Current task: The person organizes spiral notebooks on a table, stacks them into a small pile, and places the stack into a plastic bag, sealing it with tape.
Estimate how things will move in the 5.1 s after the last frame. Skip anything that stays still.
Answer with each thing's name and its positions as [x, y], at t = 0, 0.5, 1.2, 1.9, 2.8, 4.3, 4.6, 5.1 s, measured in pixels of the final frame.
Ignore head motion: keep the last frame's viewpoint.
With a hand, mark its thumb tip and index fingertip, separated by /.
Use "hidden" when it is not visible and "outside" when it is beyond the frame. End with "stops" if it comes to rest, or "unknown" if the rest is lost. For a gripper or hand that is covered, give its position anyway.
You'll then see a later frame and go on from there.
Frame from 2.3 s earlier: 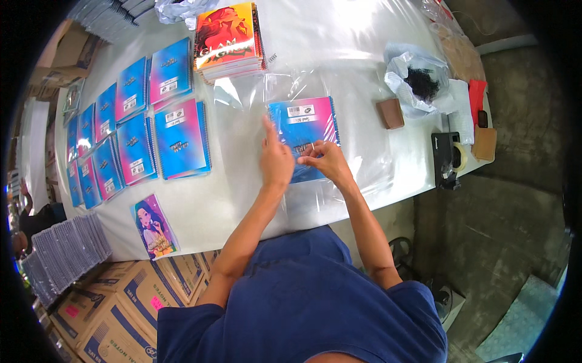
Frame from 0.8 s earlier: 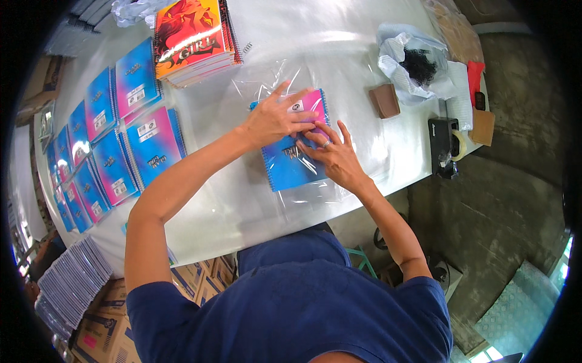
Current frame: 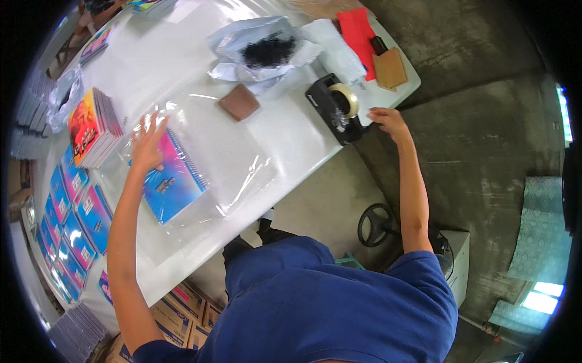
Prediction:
stack of Glam Girl spiral notebooks: [170, 180] [169, 179] [175, 178] [175, 177] [150, 185] [148, 187] stops
clear plastic wrapping: [170, 177] [171, 177] [175, 178] [173, 176] [153, 190] [153, 195] [149, 189] [144, 184]
left hand: [155, 163]/[167, 115] [153, 172]/[157, 117] [169, 166]/[169, 114] [153, 178]/[147, 172] [85, 229]/[78, 198] [150, 211]/[129, 189] [148, 210]/[135, 190] [137, 195]/[129, 174]
right hand: [369, 115]/[371, 112] [371, 142]/[366, 143] [177, 172]/[181, 160] [175, 171]/[179, 132] [185, 188]/[179, 135] [182, 200]/[170, 171] [168, 197]/[167, 182] [159, 174]/[157, 165]

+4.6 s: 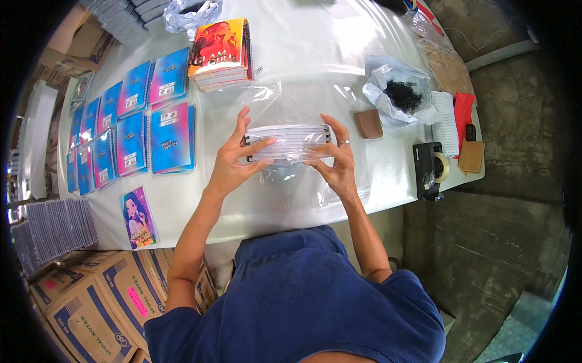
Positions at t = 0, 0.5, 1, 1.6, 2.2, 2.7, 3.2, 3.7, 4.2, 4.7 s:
stack of Glam Girl spiral notebooks: [287, 146] [288, 143] [288, 147] [293, 146] [300, 143] [303, 147] [292, 143] [295, 138] [299, 138] [267, 151]
clear plastic wrapping: [287, 148] [288, 141] [289, 144] [292, 149] [299, 147] [301, 150] [291, 147] [294, 143] [299, 138] [267, 156]
left hand: [270, 164]/[273, 140] [274, 145]/[282, 124] [275, 141]/[285, 131] [266, 160]/[294, 147] [282, 159]/[296, 118] [275, 159]/[281, 111] [272, 156]/[285, 115] [289, 155]/[298, 114] [195, 149]/[175, 142] [259, 184]/[223, 128]
right hand: [303, 165]/[311, 153] [307, 142]/[310, 134] [308, 142]/[299, 126] [309, 167]/[311, 165] [298, 168]/[295, 171] [437, 190]/[434, 190] [417, 192]/[416, 195] [281, 154]/[294, 172] [267, 160]/[260, 149] [298, 164]/[284, 118]

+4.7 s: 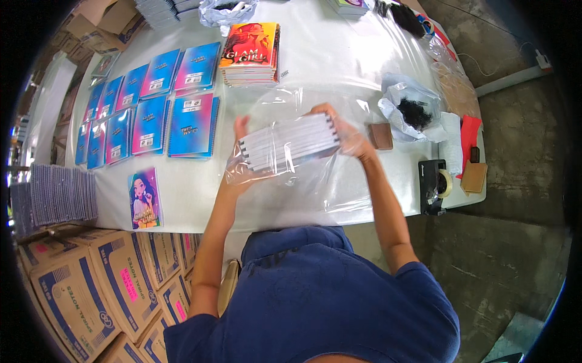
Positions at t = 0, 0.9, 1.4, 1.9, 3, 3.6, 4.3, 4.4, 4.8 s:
stack of Glam Girl spiral notebooks: [289, 145] [267, 145] [280, 145] stops
clear plastic wrapping: [289, 150] [271, 138] [281, 134] [274, 148] [272, 144] [277, 143] [279, 139] [275, 141] [276, 144]
left hand: [278, 175]/[250, 119] [261, 172]/[243, 130] [261, 172]/[247, 144] [252, 175]/[245, 132] [240, 171]/[227, 145] [241, 171]/[228, 138] [267, 169]/[270, 141] [265, 169]/[264, 142] [262, 170]/[264, 145]
right hand: [316, 160]/[309, 117] [253, 142]/[242, 120] [258, 153]/[251, 131] [284, 145]/[281, 102] [266, 160]/[255, 138] [253, 125]/[234, 133] [312, 176]/[303, 160] [310, 163]/[305, 144] [301, 163]/[303, 145]

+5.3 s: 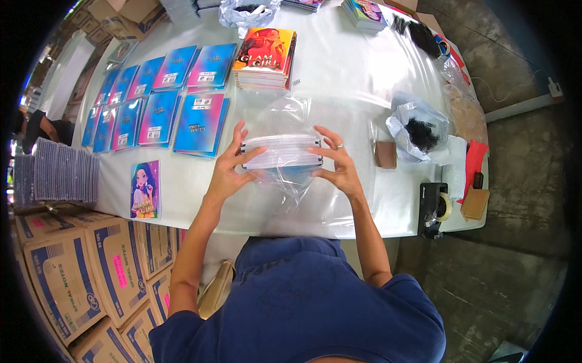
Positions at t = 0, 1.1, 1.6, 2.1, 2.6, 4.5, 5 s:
clear plastic wrapping: [284, 156] [281, 149] [282, 143] [284, 144] [281, 153] [286, 159] [286, 163]
left hand: [261, 176]/[264, 149] [263, 165]/[268, 150] [267, 157]/[274, 137] [272, 149]/[284, 134] [268, 158]/[282, 137] [269, 166]/[286, 125] [258, 163]/[282, 121]
right hand: [308, 179]/[307, 150] [302, 161]/[300, 151] [302, 150]/[303, 144] [302, 150]/[298, 135] [299, 150]/[290, 142] [383, 207]/[381, 206] [440, 226]/[435, 225]

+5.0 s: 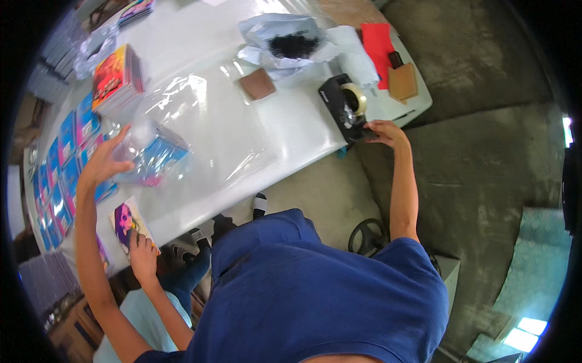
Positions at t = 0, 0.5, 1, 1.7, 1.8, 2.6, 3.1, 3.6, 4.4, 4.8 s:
stack of Glam Girl spiral notebooks: [153, 156] [147, 156] [149, 150] [177, 173] [189, 176] [173, 196] [150, 211] [102, 243] [136, 238] [70, 274]
clear plastic wrapping: [153, 156] [144, 147] [147, 144] [177, 173] [189, 176] [173, 196] [150, 211] [102, 243] [136, 238] [70, 274]
left hand: [128, 173]/[129, 125] [139, 168]/[135, 122] [145, 167]/[140, 121] [147, 178]/[147, 164] [144, 188]/[132, 178] [152, 227]/[147, 207] [125, 254]/[128, 231] [161, 296]/[158, 299] [157, 295]/[152, 298] [172, 350]/[172, 353]
right hand: [371, 121]/[367, 124] [366, 130]/[366, 130] [159, 159]/[167, 166] [192, 140]/[192, 157] [198, 153]/[198, 162] [188, 184]/[183, 176] [158, 197]/[156, 193] [99, 234]/[101, 227] [134, 227]/[134, 223] [65, 264]/[65, 258]

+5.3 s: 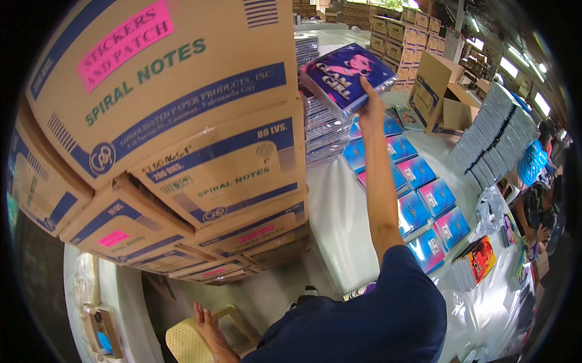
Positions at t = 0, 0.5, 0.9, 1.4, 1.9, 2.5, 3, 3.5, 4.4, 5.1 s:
stack of Glam Girl spiral notebooks: [347, 79] [320, 73] [322, 78] [336, 84] stops
clear plastic wrapping: [347, 79] [320, 73] [322, 78] [336, 84] stops
blue and pink spiral notebook: [354, 131] [354, 131] [354, 131] [354, 131] [354, 131] [354, 131] [354, 131] [351, 130] [450, 170] [412, 224]
left hand: [207, 311]/[195, 304] [226, 293]/[215, 285] [228, 268]/[218, 259] [279, 272]/[283, 256] [351, 292]/[366, 275] [384, 233]/[396, 215] [361, 148]/[359, 136] [360, 140]/[357, 133] [418, 195]/[430, 195] [360, 168]/[362, 156]
right hand: [361, 81]/[365, 79] [321, 62]/[334, 78] [324, 67]/[324, 81] [383, 169]/[386, 175] [378, 310]/[387, 313] [389, 305]/[393, 305] [387, 297]/[391, 295] [390, 289]/[393, 287] [445, 236]/[420, 225] [411, 242]/[412, 242]

